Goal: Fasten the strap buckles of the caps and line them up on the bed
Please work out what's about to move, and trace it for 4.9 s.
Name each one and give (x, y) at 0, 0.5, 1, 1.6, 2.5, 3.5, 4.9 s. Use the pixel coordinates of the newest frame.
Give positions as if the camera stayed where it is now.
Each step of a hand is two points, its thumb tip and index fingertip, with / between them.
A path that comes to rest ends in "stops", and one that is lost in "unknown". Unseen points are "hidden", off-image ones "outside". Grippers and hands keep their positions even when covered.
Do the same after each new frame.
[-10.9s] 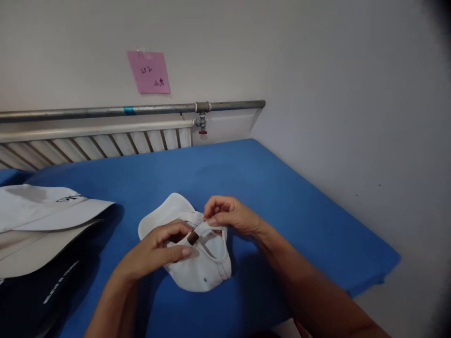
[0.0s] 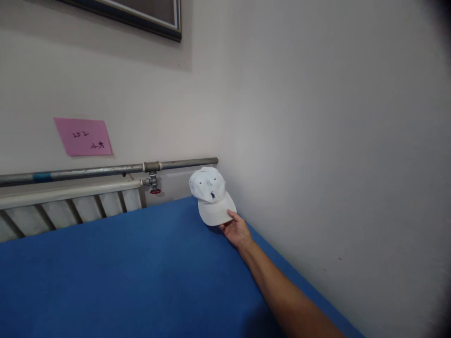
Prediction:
white cap with navy polo logo: (212, 195) (219, 202) stops
right hand: (225, 210)/(226, 207) (238, 209)/(235, 210) (235, 247)/(235, 242) (138, 307)/(137, 302) (140, 308)/(135, 305) outside outside

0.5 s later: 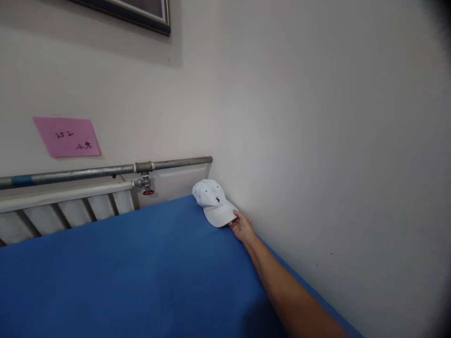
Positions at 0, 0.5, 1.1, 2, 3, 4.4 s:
right hand: (233, 208)/(230, 209) (230, 247)/(230, 242) (128, 316)/(128, 310) (130, 317)/(125, 314) outside outside

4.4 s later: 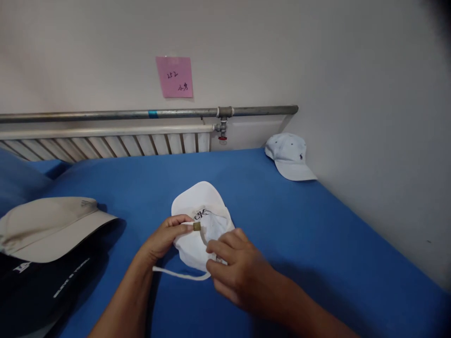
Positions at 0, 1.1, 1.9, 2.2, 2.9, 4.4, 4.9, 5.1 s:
white cap with black lettering: (202, 225) (204, 236) (204, 234) (204, 235) (204, 243) (209, 243) stops
left hand: (195, 228)/(195, 226) (196, 233)/(196, 231) (196, 233)/(195, 231) (196, 232)/(195, 230) (195, 245)/(196, 239) (200, 247)/(198, 245) stops
right hand: (214, 273)/(218, 273) (229, 242)/(215, 242) (211, 331)/(203, 307) (213, 294)/(211, 302) (213, 242)/(211, 247) (213, 245)/(213, 249) (213, 245)/(213, 249) (211, 246)/(209, 249)

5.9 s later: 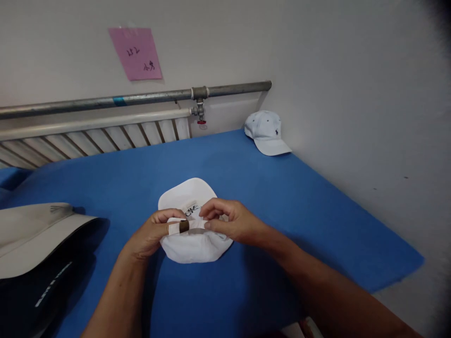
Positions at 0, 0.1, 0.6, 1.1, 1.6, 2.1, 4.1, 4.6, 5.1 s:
white cap with black lettering: (193, 222) (193, 221) (193, 222) (193, 224) (192, 224) (194, 228) (197, 236) (196, 237) (192, 233)
left hand: (186, 223)/(185, 226) (188, 224)/(189, 228) (180, 218)/(180, 221) (183, 228)/(186, 223) (177, 214)/(184, 221) (187, 236)/(187, 239) (188, 245)/(186, 236) (193, 258)/(195, 253) (192, 244)/(191, 247)
right hand: (204, 227)/(200, 219) (202, 230)/(199, 224) (214, 227)/(205, 220) (211, 227)/(206, 228) (206, 227)/(203, 228) (195, 244)/(198, 247) unknown

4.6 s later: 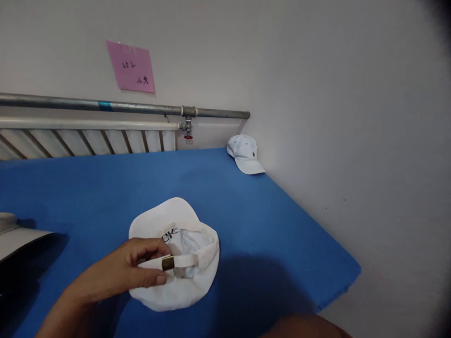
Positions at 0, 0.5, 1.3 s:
left hand: (170, 276)/(172, 271) (170, 261)/(168, 265) (169, 255)/(161, 261)

